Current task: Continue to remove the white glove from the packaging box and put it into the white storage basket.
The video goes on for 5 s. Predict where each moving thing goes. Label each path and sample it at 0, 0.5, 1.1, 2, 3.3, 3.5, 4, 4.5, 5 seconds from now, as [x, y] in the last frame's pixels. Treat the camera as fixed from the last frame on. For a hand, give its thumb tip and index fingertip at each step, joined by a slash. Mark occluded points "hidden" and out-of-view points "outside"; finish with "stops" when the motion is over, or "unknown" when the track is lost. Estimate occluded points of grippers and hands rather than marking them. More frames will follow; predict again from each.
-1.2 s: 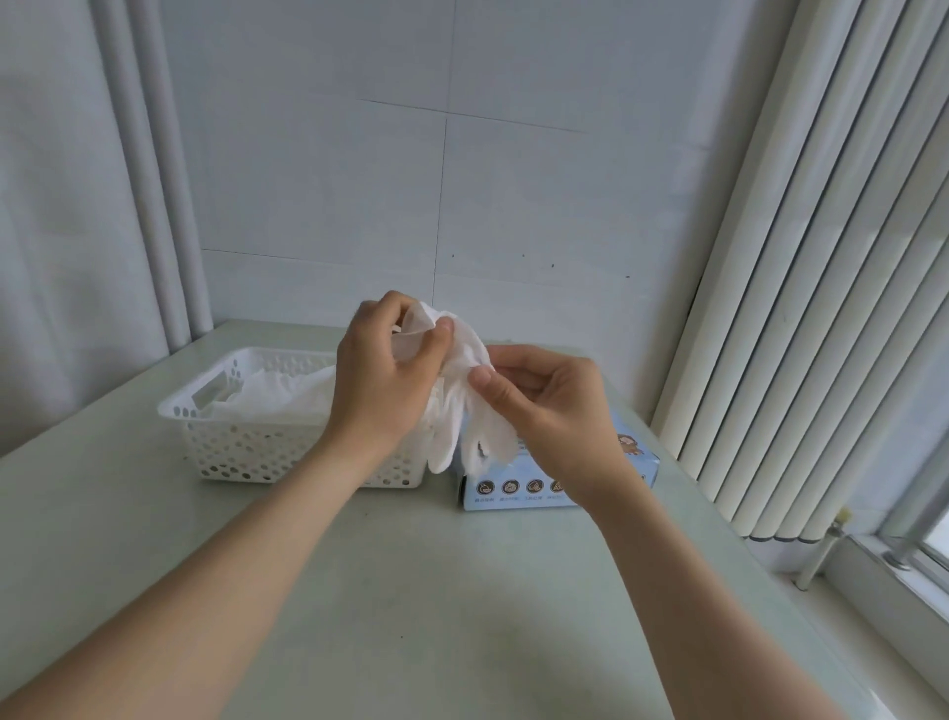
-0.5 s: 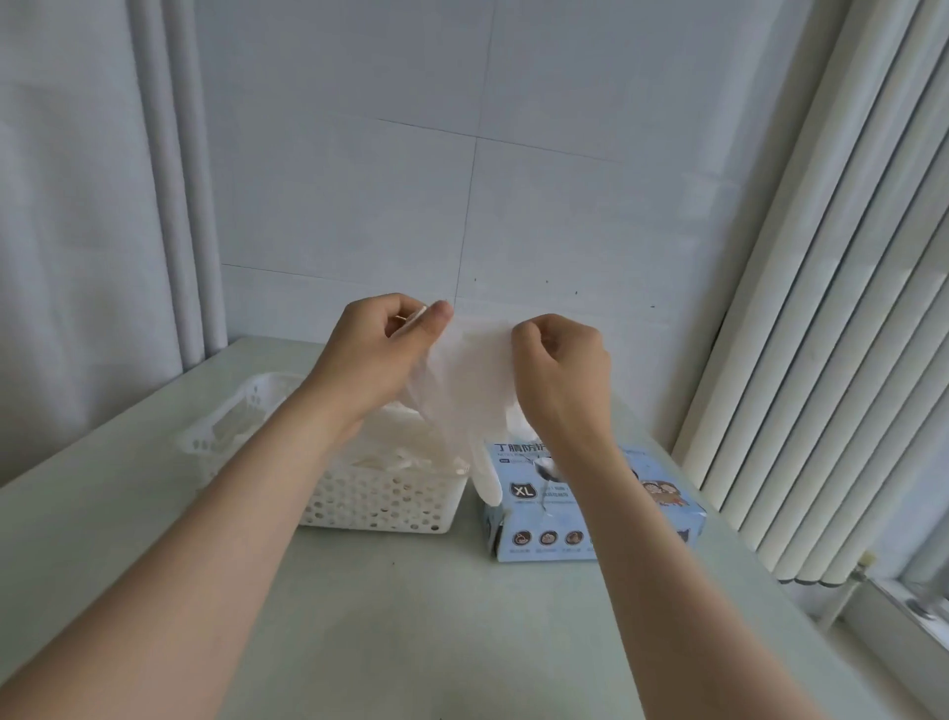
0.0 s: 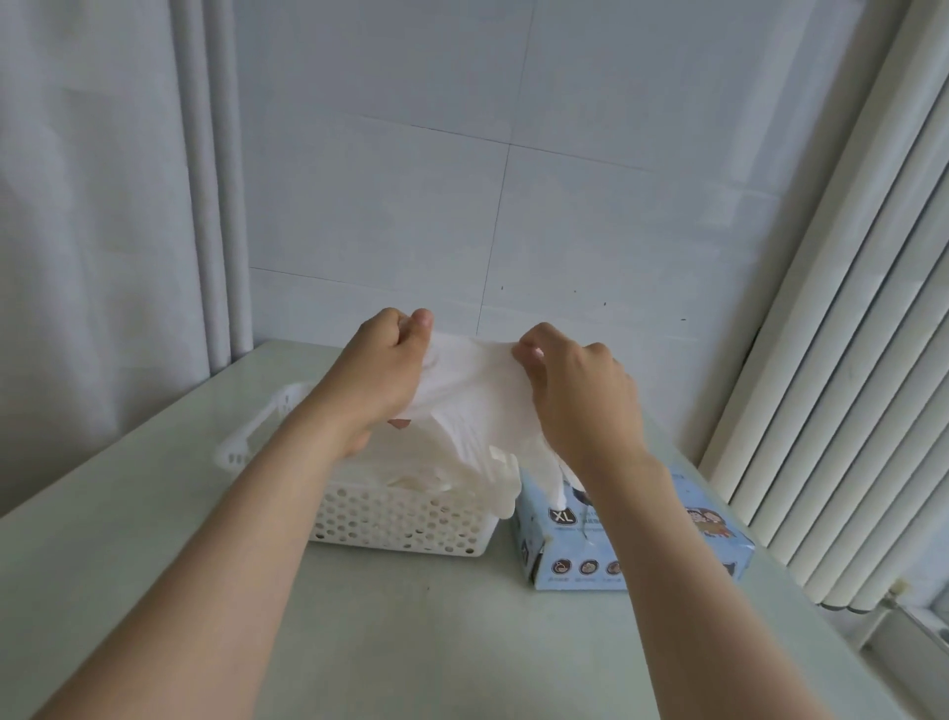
white disposable glove: [472, 404] [399, 427] [431, 449] hidden hidden hidden hidden hidden hidden
white disposable glove: hidden [627, 489] [627, 489] hidden [653, 480] [644, 500] [605, 447] [607, 477] [615, 508]
left hand: [423, 307]/[415, 349] [326, 354]/[302, 371] [418, 461]/[440, 419] [512, 401]/[537, 411] [682, 532]/[683, 451] [653, 489]/[664, 468] [585, 393]/[601, 404] [592, 402]/[592, 434] [653, 423]/[618, 434]
right hand: [529, 341]/[535, 351] [450, 375]/[469, 363] [460, 463]/[439, 439] [595, 468]/[590, 439] [682, 437]/[689, 449] [657, 438]/[652, 434] [620, 435]/[603, 452] [620, 432]/[618, 437] [620, 433]/[618, 453]

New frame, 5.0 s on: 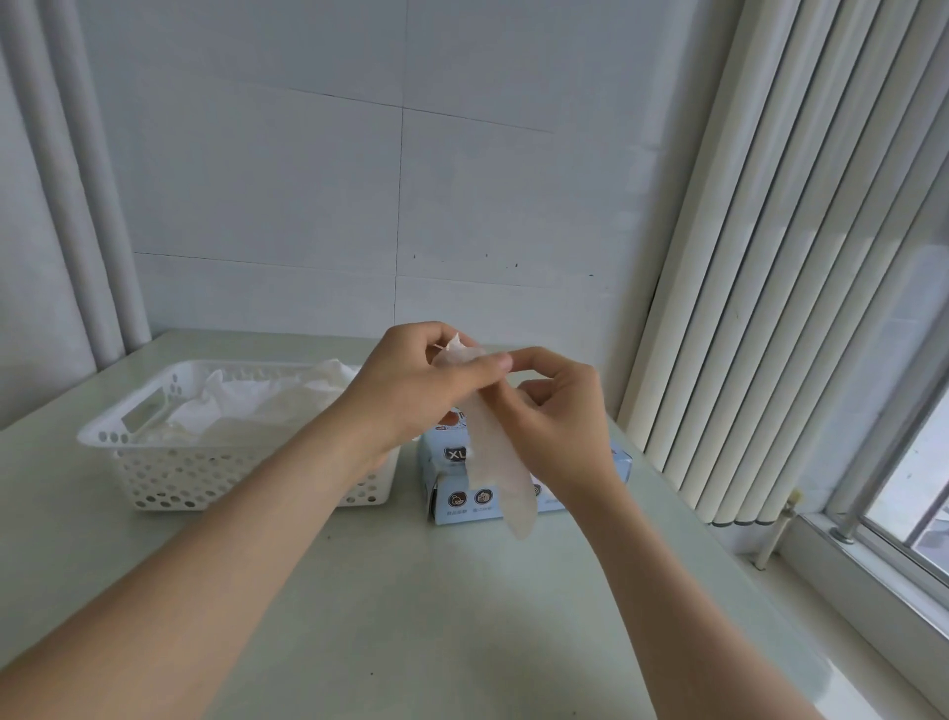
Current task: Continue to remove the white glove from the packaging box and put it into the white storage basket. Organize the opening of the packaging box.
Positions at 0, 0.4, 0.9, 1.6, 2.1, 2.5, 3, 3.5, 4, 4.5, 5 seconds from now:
white disposable glove: [489, 434] [486, 412] [487, 411] [453, 428] [460, 410] [412, 376] [271, 378] [301, 404] hidden hidden hidden
light blue glove box: [537, 487] [537, 487] [537, 487] [537, 487] [537, 487] [537, 487] [537, 487] [537, 487] [537, 487] [530, 434] [557, 402]
left hand: [510, 348]/[487, 365] [422, 359]/[466, 347] [450, 347]/[475, 355] [406, 311]/[432, 323] [427, 315]/[424, 316] [365, 270]/[378, 288] [208, 310]/[212, 326] [308, 403]/[318, 385] [351, 341]/[372, 348] [484, 483]/[482, 436] [424, 471]/[469, 440]
right hand: [488, 364]/[490, 383] [522, 375]/[506, 385] [511, 363]/[509, 375] [502, 414]/[485, 410] [509, 366]/[507, 383] [478, 321]/[481, 331] [295, 329]/[314, 316] [326, 400]/[322, 397] [534, 401]/[529, 370] [581, 416]/[613, 386] [607, 406]/[652, 363]

